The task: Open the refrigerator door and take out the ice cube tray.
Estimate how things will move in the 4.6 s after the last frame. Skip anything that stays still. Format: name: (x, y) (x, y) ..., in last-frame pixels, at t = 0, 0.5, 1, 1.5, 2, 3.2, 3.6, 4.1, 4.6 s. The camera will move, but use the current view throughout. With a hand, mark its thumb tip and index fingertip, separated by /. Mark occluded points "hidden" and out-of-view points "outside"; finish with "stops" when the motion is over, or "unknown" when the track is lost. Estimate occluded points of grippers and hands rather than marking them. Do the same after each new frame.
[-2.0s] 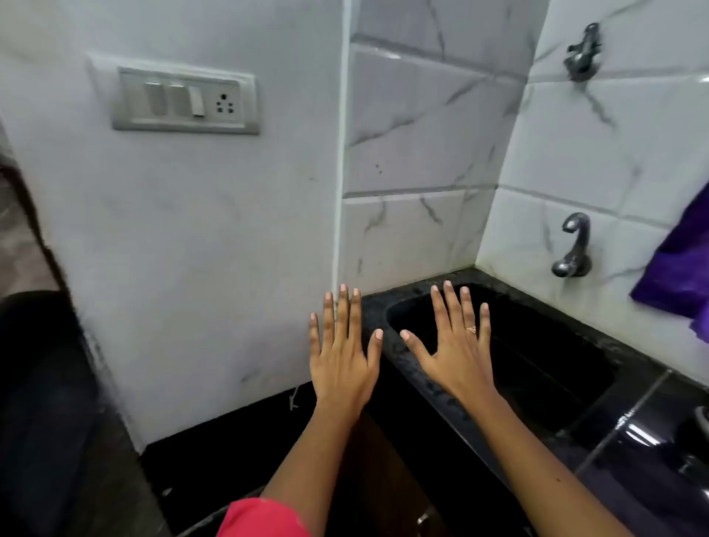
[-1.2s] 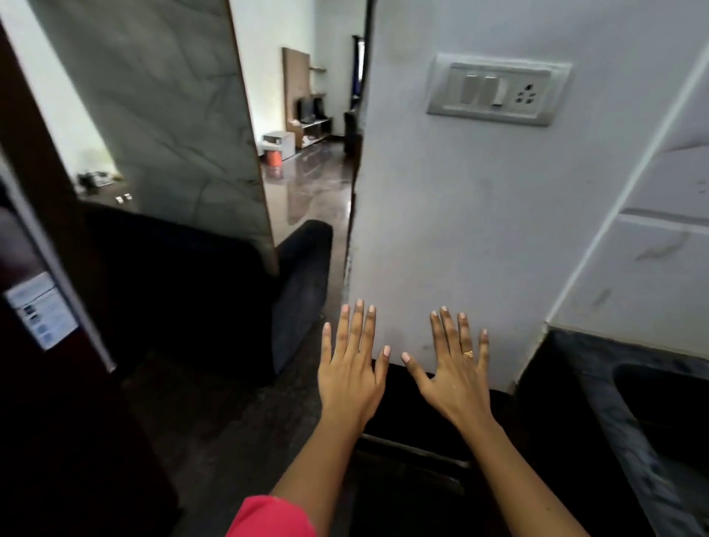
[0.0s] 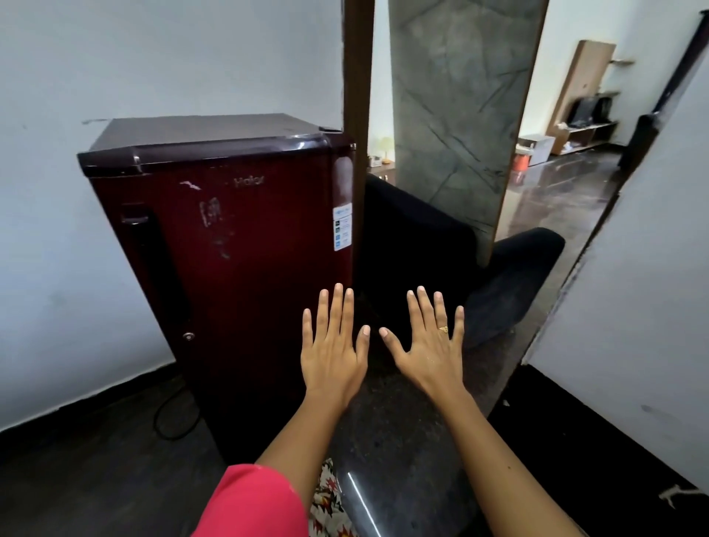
maroon refrigerator door: (249, 288) (249, 288) (249, 288) (249, 288) (251, 262) (256, 279) (273, 295) (319, 320) (383, 318)
left hand: (361, 326)/(341, 292) (275, 304)/(256, 272) (194, 284)/(175, 256) (118, 246)/(95, 222) (105, 205)/(102, 200) (130, 239)/(115, 229) (189, 272)/(168, 257) (281, 314)/(259, 283) (384, 330)/(379, 287)
right hand: (384, 329)/(413, 288) (289, 304)/(320, 262) (204, 279)/(235, 240) (151, 240)/(177, 213) (119, 221)/(147, 208) (152, 257)/(174, 232) (224, 282)/(231, 257) (347, 296)/(367, 266) (430, 320)/(457, 285)

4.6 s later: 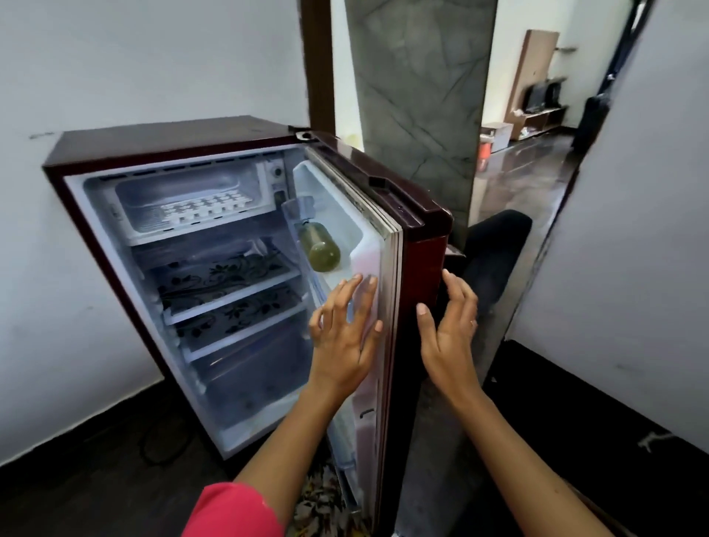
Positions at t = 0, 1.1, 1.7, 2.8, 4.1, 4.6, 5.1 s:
maroon refrigerator door: (371, 310) (394, 311) (415, 293) stops
white ice cube tray: (205, 208) (205, 208) (205, 208) (205, 208) (205, 209) (210, 227) (235, 260)
left hand: (376, 319)/(367, 277) (435, 313)/(424, 272) (308, 317)/(282, 282) (196, 239)/(173, 224) (177, 222)/(154, 212) (175, 234)/(159, 232) (195, 273)/(171, 261)
right hand: (420, 303)/(442, 267) (462, 295)/(512, 256) (325, 312)/(329, 275) (209, 239)/(217, 219) (221, 214)/(241, 190) (228, 237)/(253, 214) (251, 276)/(280, 250)

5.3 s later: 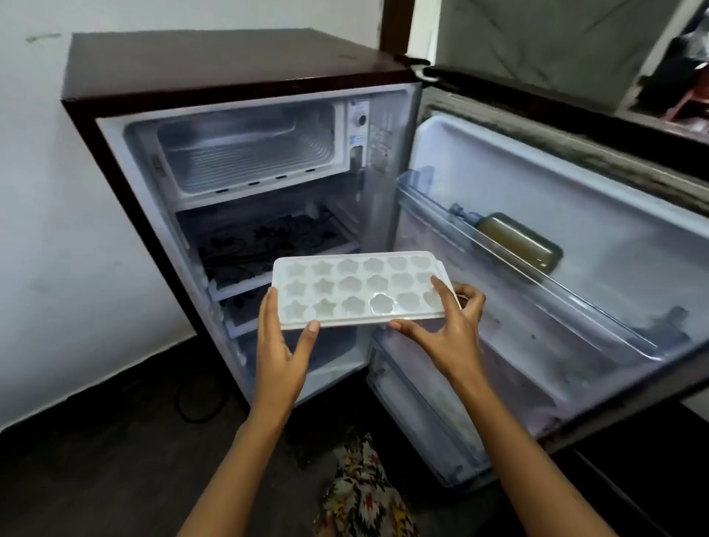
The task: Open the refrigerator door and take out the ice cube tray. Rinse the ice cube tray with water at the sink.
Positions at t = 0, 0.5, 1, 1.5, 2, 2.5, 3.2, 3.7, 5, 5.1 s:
white ice cube tray: (361, 289) (517, 413) outside outside outside outside hidden hidden hidden hidden
left hand: (317, 320)/(275, 284) (451, 444)/(411, 375) outside/(649, 481) outside outside outside unknown
right hand: (390, 325)/(428, 278) (573, 501)/(638, 417) outside outside unknown

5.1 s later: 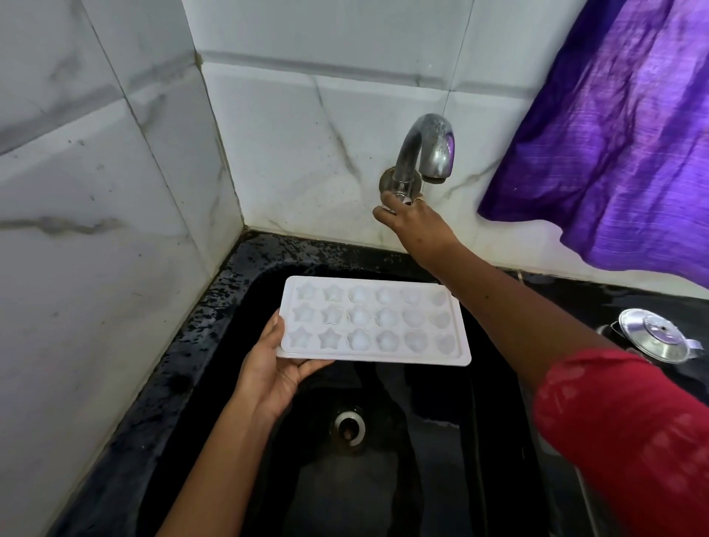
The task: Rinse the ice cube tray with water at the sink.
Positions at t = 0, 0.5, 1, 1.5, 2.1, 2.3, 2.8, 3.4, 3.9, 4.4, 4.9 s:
white ice cube tray: (373, 320) (371, 318) (416, 331) (413, 324) (386, 321) (380, 331) (390, 316) (344, 325) (338, 349) (386, 346) (452, 330)
left hand: (286, 315)/(301, 302) (284, 315)/(299, 302) (332, 327)/(345, 313) (332, 327)/(343, 312) (298, 308)/(331, 314) (317, 320)/(329, 311) (333, 320)/(350, 313) (248, 330)/(291, 331) (261, 372)/(285, 347) (314, 329)/(328, 316) (377, 308)/(384, 289)
right hand: (420, 229)/(382, 202) (399, 230)/(373, 202) (325, 327)/(342, 288) (328, 326)/(334, 289) (413, 316)/(400, 311) (407, 291)/(402, 285) (314, 327)/(320, 291) (402, 311)/(410, 278) (424, 340)/(406, 309) (480, 338)/(464, 321) (538, 322)/(527, 314)

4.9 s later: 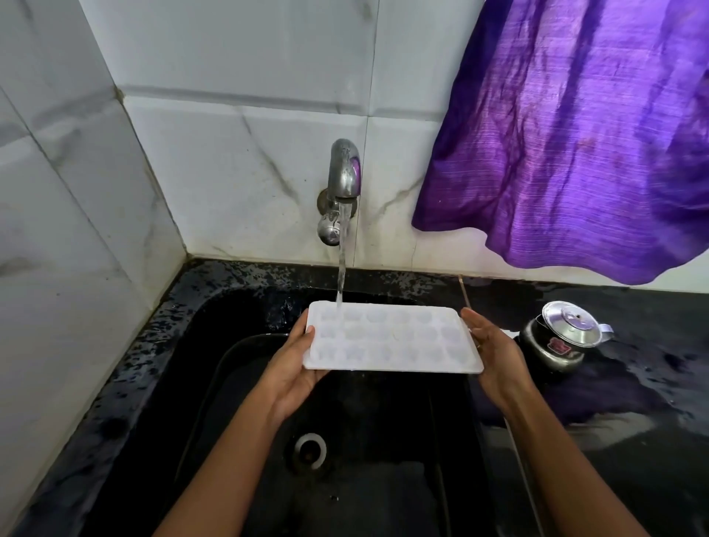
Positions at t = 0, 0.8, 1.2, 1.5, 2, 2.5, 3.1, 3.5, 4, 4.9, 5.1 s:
white ice cube tray: (391, 338) (292, 322) (266, 339) (280, 349) (294, 348) (309, 350) (315, 354) (318, 356) (315, 357) stops
left hand: (318, 324)/(325, 304) (210, 321)/(229, 312) (178, 336)/(195, 327) (195, 344)/(210, 331) (210, 338)/(224, 319) (223, 341)/(235, 322) (225, 340)/(240, 323) (230, 343)/(241, 326) (225, 343)/(239, 323) (221, 343)/(235, 323) (218, 342)/(234, 324)
right hand: (468, 322)/(457, 315) (366, 303)/(365, 278) (332, 249)/(324, 215) (324, 235)/(322, 214) (335, 231)/(332, 211) (391, 310)/(375, 290) (395, 334)/(375, 319) (389, 334)/(374, 321) (390, 329)/(380, 327) (388, 328)/(376, 326) (385, 328)/(371, 323)

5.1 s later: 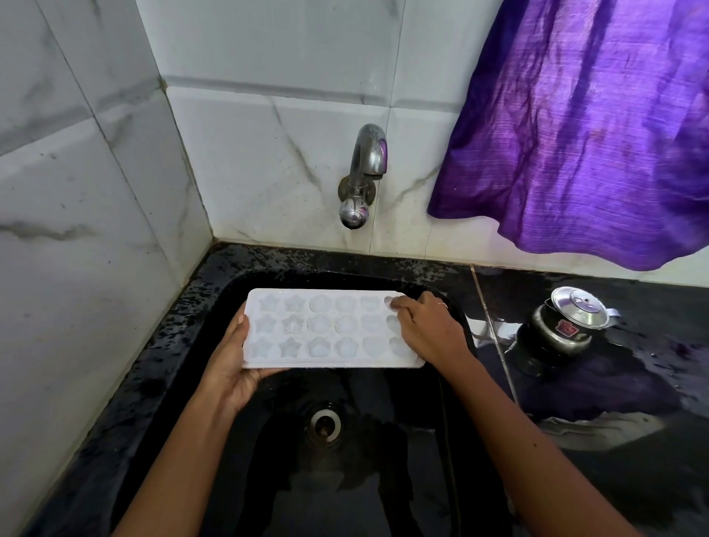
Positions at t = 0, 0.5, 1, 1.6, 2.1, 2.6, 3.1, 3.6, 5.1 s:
white ice cube tray: (332, 328) (332, 325) (337, 327) (336, 327) (340, 326) (337, 324) (341, 328) (345, 326) (349, 325)
left hand: (250, 310)/(263, 296) (251, 309)/(261, 294) (253, 312)/(263, 295) (252, 313)/(262, 296) (256, 307)/(268, 292) (252, 307)/(265, 291) (259, 307)/(269, 290) (264, 309)/(275, 293) (265, 309)/(276, 293)
right hand: (402, 304)/(389, 300) (408, 288)/(397, 279) (376, 296)/(365, 304) (380, 298)/(362, 299) (374, 298)/(357, 296) (363, 302)/(342, 300) (356, 297)/(350, 303) (342, 306)/(323, 302) (322, 302)/(306, 298)

